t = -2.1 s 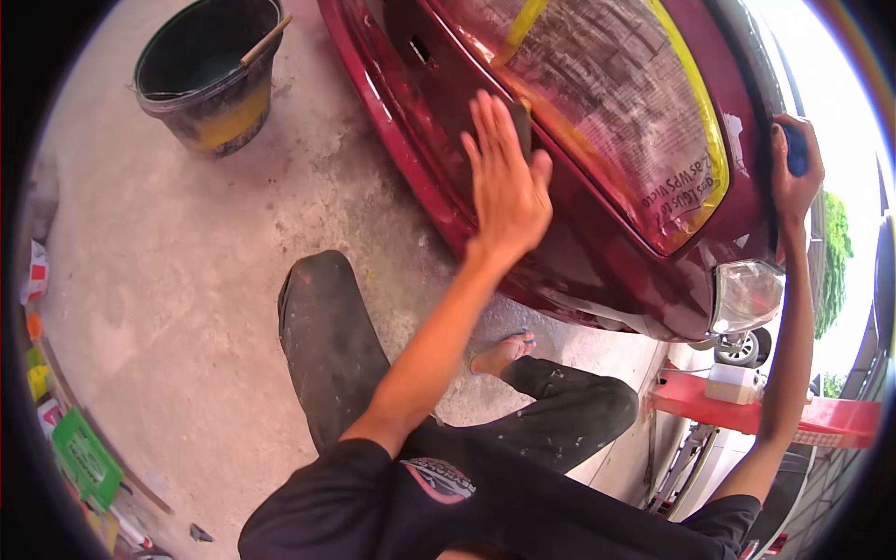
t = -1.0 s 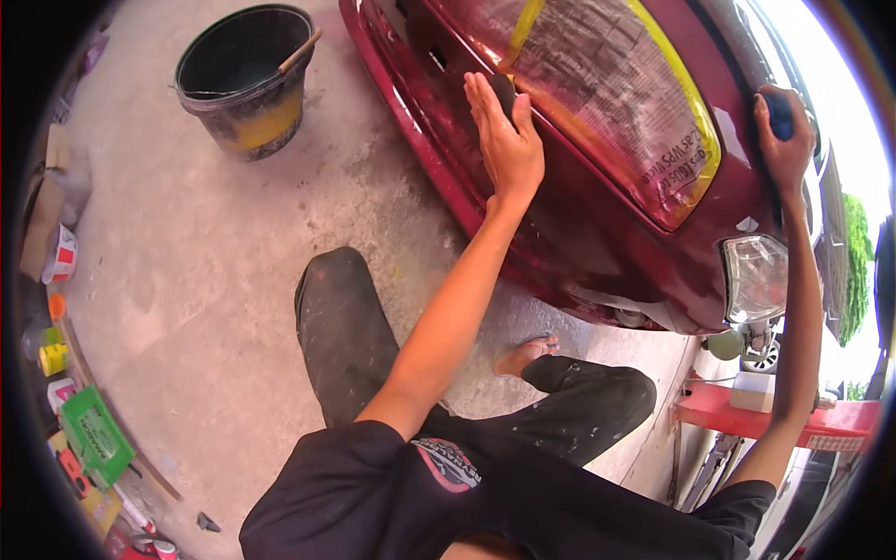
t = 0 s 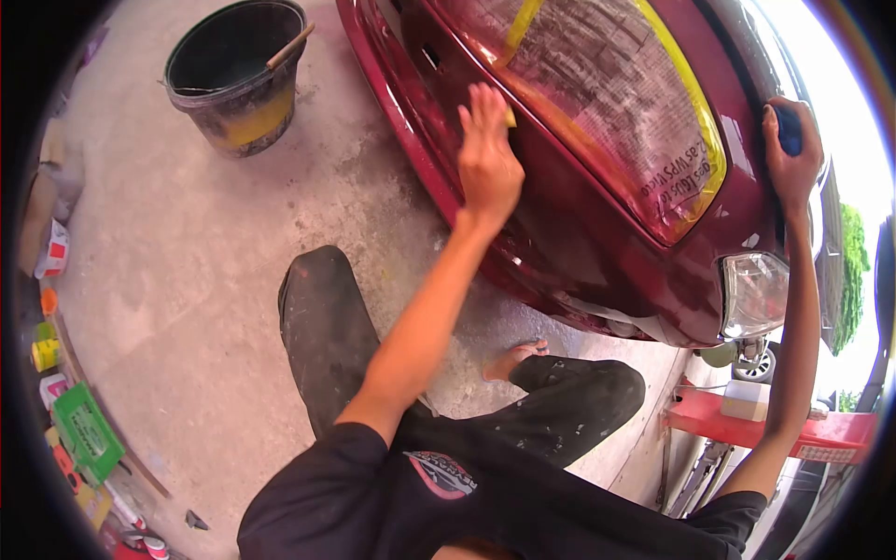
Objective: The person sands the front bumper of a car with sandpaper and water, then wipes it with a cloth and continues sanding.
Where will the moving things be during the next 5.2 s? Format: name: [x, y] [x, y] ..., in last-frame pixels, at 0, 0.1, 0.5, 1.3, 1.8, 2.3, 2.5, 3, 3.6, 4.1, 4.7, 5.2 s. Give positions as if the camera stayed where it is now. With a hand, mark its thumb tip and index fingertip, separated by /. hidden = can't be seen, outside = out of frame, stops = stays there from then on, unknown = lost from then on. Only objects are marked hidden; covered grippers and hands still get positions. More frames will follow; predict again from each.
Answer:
yellow sanding block wrapped in dark sandpaper: [503, 125] [470, 82] [481, 97] [501, 138] [470, 83] [557, 183] [488, 94] [561, 196] [499, 110] [529, 148] [515, 176] [463, 123]
left hand: [496, 121]/[492, 86] [478, 96]/[473, 64] [488, 110]/[483, 76] [492, 130]/[489, 97] [479, 99]/[471, 67] [538, 162]/[536, 126] [512, 128]/[504, 90] [544, 175]/[546, 139] [505, 119]/[494, 87] [519, 136]/[510, 103] [503, 161]/[487, 129] [473, 129]/[459, 108]

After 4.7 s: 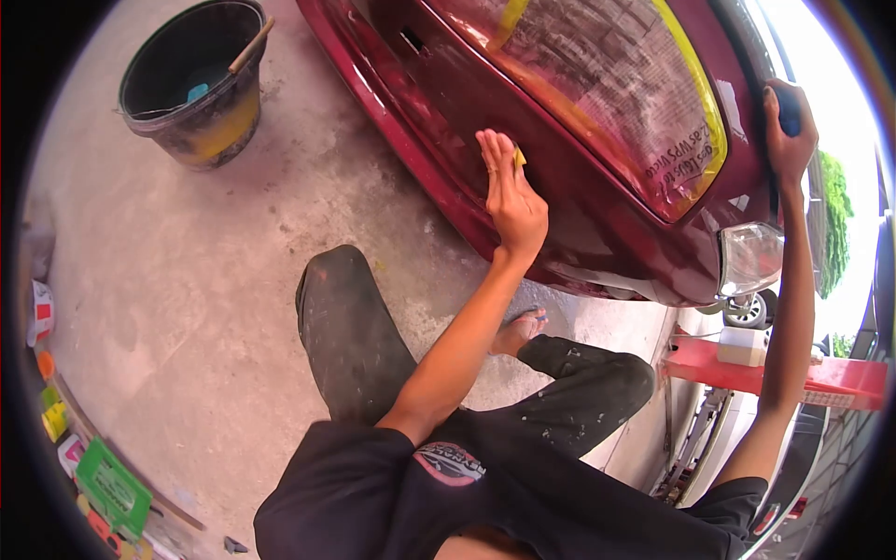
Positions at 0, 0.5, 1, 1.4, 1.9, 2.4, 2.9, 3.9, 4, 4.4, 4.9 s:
yellow sanding block wrapped in dark sandpaper: [515, 162] [455, 110] [577, 213] [643, 238] [640, 236] [557, 155] [614, 223] [504, 112] [554, 169] [605, 204] [636, 241]
left hand: [502, 147]/[482, 115] [466, 116]/[449, 94] [586, 222]/[574, 195] [641, 249]/[647, 229] [631, 227]/[630, 203] [572, 168]/[556, 140] [603, 200]/[601, 178] [515, 119]/[502, 93] [543, 153]/[536, 127] [596, 194]/[599, 171] [621, 223]/[627, 203]
right hand: [769, 88]/[771, 78] [768, 96]/[766, 72] [772, 104]/[766, 98] [786, 124]/[781, 127] [770, 104]/[768, 108] [762, 92]/[757, 95] [763, 84]/[756, 85] [773, 72]/[762, 68] [776, 68]/[765, 63] [771, 79]/[760, 78] [765, 90]/[754, 89]

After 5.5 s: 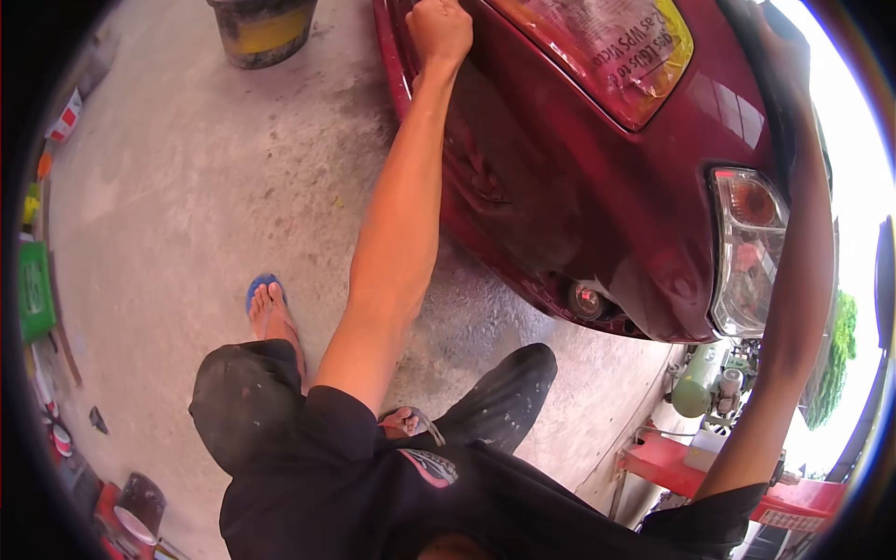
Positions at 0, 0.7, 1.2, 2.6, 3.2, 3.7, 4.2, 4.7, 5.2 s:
yellow sanding block wrapped in dark sandpaper: [561, 153] [531, 157] [473, 113] [498, 105] [559, 213] [479, 94] [514, 152] [561, 222] [567, 159]
left hand: outside [522, 145]/[506, 105] [485, 126]/[466, 106] [527, 130]/[479, 101] [576, 199]/[514, 160] [517, 121]/[465, 81] [549, 174]/[485, 132] [595, 233]/[523, 169] [600, 176]/[526, 107]
right hand: [744, 9]/[742, 24] [746, 12]/[743, 26] [740, 15]/[738, 30] [742, 28]/[740, 42] [746, 5]/[744, 18] [746, 2]/[743, 10] [749, 2]/[747, 6] [746, 6]/[744, 10] [750, 13]/[746, 15]

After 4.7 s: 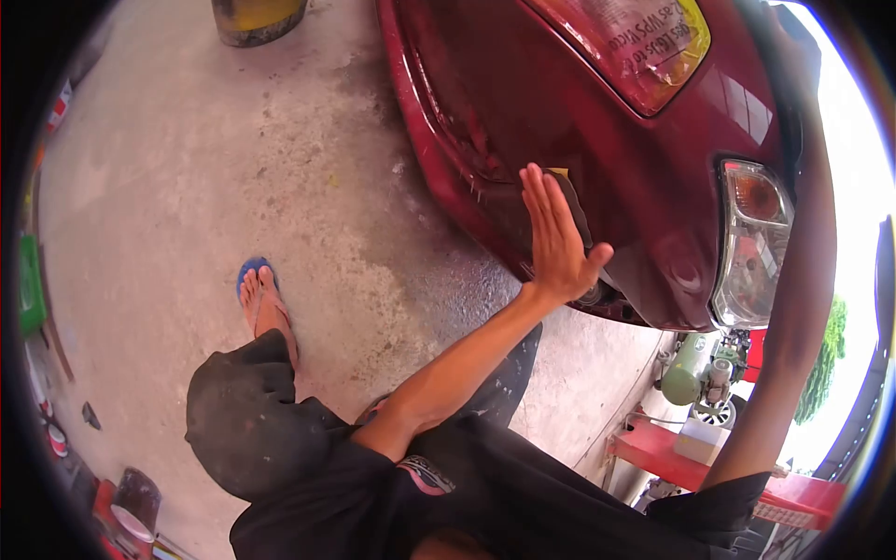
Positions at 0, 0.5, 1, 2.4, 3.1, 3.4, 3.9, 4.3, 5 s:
yellow sanding block wrapped in dark sandpaper: [570, 204] [579, 140] hidden hidden outside outside [480, 0] [471, 23] [539, 156]
left hand: [603, 217]/[531, 149] [613, 159]/[538, 86] [600, 104]/[514, 45] [630, 175]/[567, 78] outside outside unknown
right hand: [762, 8]/[759, 11] [765, 14]/[761, 16] [765, 16]/[761, 18] [757, 10]/[753, 12] [764, 6]/[761, 11] [760, 1]/[757, 12] [762, 13]/[759, 21] [753, 21]/[753, 29] [756, 8]/[755, 13]

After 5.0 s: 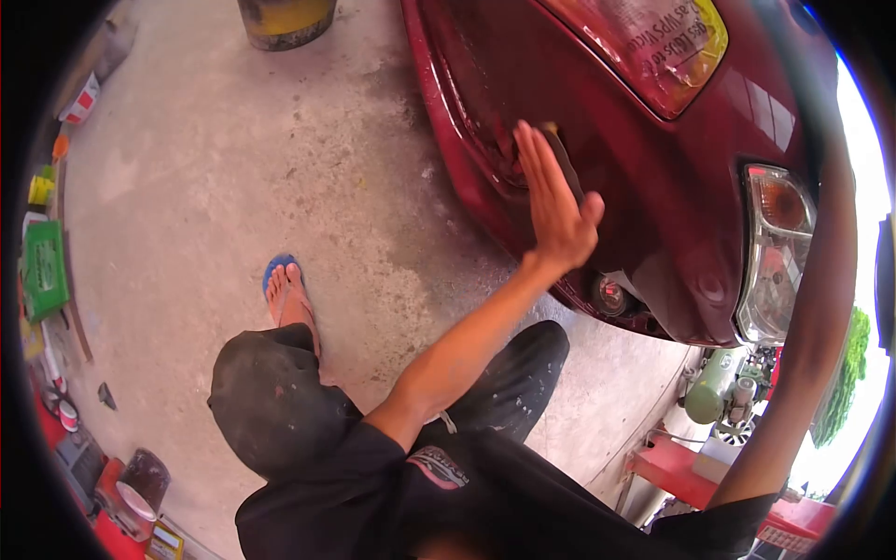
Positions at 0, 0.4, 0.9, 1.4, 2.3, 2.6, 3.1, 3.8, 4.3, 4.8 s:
yellow sanding block wrapped in dark sandpaper: [561, 161] [508, 48] [543, 96] [559, 117] [589, 162] [560, 100] [504, 15] outside outside [533, 67]
left hand: [588, 168]/[522, 111] [543, 67]/[486, 34] [560, 95]/[502, 50] [588, 133]/[519, 65] [619, 193]/[554, 113] [518, 11]/outside [535, 44]/[487, 2] outside outside [559, 69]/[497, 29]

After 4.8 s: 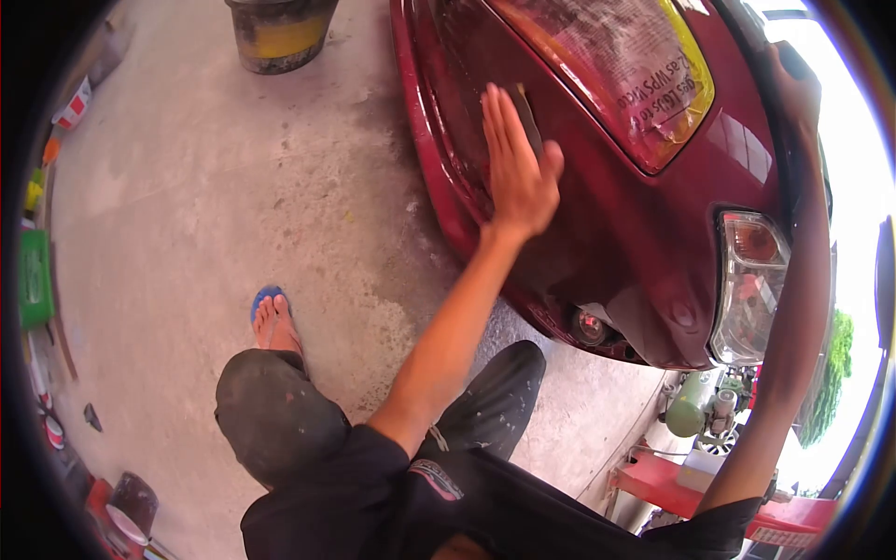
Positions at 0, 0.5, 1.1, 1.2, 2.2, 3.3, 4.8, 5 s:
yellow sanding block wrapped in dark sandpaper: [526, 119] [520, 145] [508, 113] [496, 89] [627, 274] [605, 177] hidden hidden
left hand: [551, 124]/[493, 78] [541, 149]/[488, 102] [533, 138]/[486, 92] [523, 122]/[480, 85] [656, 316]/[607, 237] [656, 213]/[579, 138] unknown
right hand: [768, 45]/[763, 52] [762, 45]/[761, 60] [771, 65]/[766, 77] [772, 70]/[766, 82] [785, 112]/[776, 118] [786, 103]/[777, 108] unknown

